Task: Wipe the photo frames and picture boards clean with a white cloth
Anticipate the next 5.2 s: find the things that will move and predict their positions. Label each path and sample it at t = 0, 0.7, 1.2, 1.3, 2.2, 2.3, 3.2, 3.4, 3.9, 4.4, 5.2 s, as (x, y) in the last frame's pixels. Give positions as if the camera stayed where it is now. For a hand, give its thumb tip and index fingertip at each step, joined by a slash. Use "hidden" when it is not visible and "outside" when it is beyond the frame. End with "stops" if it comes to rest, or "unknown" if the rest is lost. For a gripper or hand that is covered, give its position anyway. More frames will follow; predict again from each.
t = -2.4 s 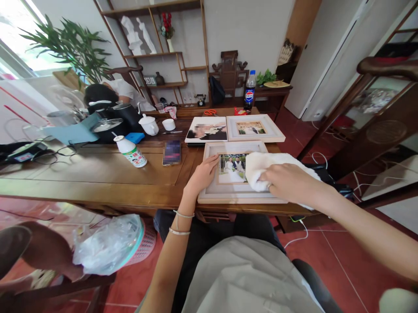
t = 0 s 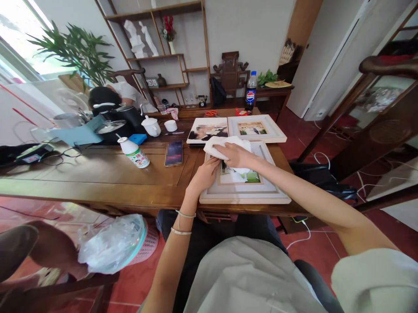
white cloth: (229, 152) (267, 151) (231, 149) (237, 148) (262, 169) (268, 150) (257, 152) (247, 166) (267, 175) (238, 161) (257, 158)
left hand: (217, 166)/(225, 160) (216, 166)/(225, 159) (218, 166)/(225, 159) (218, 166)/(224, 159) (219, 164)/(223, 157) (219, 165)/(224, 158) (220, 165)/(224, 157) (217, 164)/(224, 156) (220, 166)/(225, 158) (218, 161)/(221, 148) (220, 165)/(223, 155)
right hand: (228, 158)/(213, 147) (262, 156)/(247, 147) (226, 155)/(212, 144) (232, 156)/(218, 143) (270, 183)/(247, 183) (270, 163)/(251, 160) (253, 167)/(238, 159) (238, 181)/(226, 178) (258, 185)/(246, 184) (244, 177)/(225, 180) (247, 171)/(234, 165)

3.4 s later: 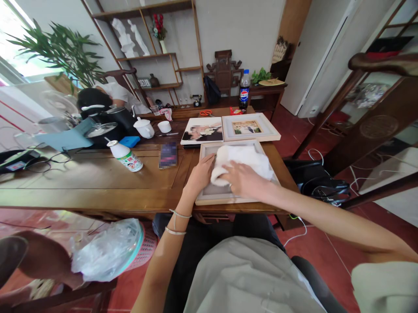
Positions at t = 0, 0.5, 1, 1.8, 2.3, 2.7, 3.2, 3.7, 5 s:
white cloth: (242, 165) (261, 174) (233, 161) (251, 157) (244, 176) (250, 155) (244, 179) (252, 160) (265, 155)
left hand: (212, 164)/(218, 156) (215, 166)/(220, 158) (212, 162)/(215, 148) (215, 165)/(217, 155) stops
right hand: (232, 181)/(220, 179) (253, 184)/(240, 184) (238, 176)/(220, 181) (242, 171)/(228, 164) (243, 196)/(224, 193) (243, 168)/(230, 165) (253, 196)/(228, 196) (254, 173)/(235, 174) (258, 169)/(249, 171)

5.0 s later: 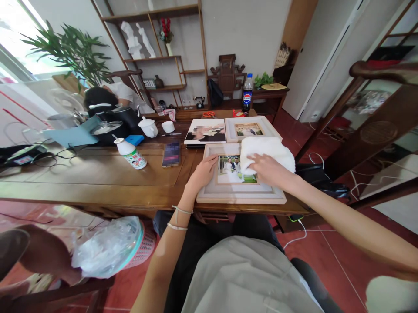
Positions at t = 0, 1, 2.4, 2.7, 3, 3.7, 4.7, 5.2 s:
white cloth: (266, 156) (248, 182) (239, 147) (237, 145) (265, 145) (252, 153) (249, 147) (243, 176)
right hand: (260, 170)/(250, 172) (244, 199)/(224, 195) (234, 157)/(220, 150) (233, 156)/(220, 150) (260, 151)/(247, 147) (253, 166)/(233, 161) (248, 159)/(231, 157) (244, 189)/(225, 190)

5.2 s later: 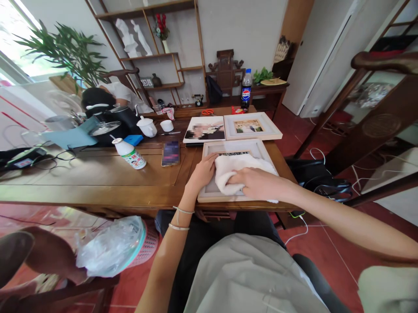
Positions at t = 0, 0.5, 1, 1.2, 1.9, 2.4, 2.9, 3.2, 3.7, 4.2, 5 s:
white cloth: (244, 174) (239, 169) (264, 125) (255, 144) (257, 149) (259, 161) (258, 156) (254, 145) (246, 178) (248, 148) (249, 145)
right hand: (245, 187)/(225, 188) (241, 186)/(226, 191) (264, 144)/(247, 141) (258, 157)/(244, 154) (255, 163)/(240, 154) (261, 175)/(240, 168) (257, 169)/(239, 163) (251, 159)/(237, 155) (248, 198)/(228, 193) (246, 159)/(232, 156) (242, 158)/(229, 152)

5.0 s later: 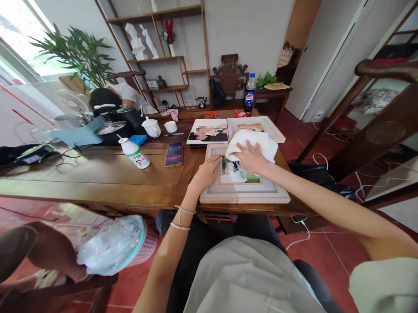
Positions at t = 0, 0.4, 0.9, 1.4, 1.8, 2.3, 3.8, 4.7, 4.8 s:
white cloth: (251, 148) (239, 185) (282, 177) (251, 150) (246, 181) (247, 150) (264, 151) (248, 156) (243, 166)
right hand: (244, 161)/(231, 154) (222, 198)/(220, 199) (272, 193)/(265, 196) (244, 164)/(233, 160) (248, 199)/(228, 205) (246, 167)/(231, 159) (260, 159)/(246, 158) (243, 169)/(228, 166) (239, 182)/(225, 183)

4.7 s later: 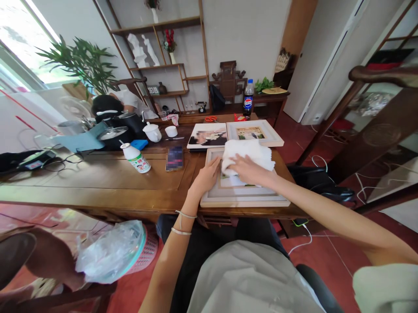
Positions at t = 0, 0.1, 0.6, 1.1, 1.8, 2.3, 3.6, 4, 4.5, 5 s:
white cloth: (248, 158) (242, 169) (266, 156) (262, 159) (261, 152) (251, 195) (249, 185) (272, 169) (227, 152) (266, 149)
right hand: (243, 172)/(228, 169) (239, 184)/(225, 186) (273, 158)/(255, 158) (260, 170)/(247, 171) (257, 163)/(243, 157) (247, 216)/(225, 210) (236, 202)/(227, 200) (264, 178)/(252, 173) (222, 158)/(211, 158) (262, 157)/(250, 153)

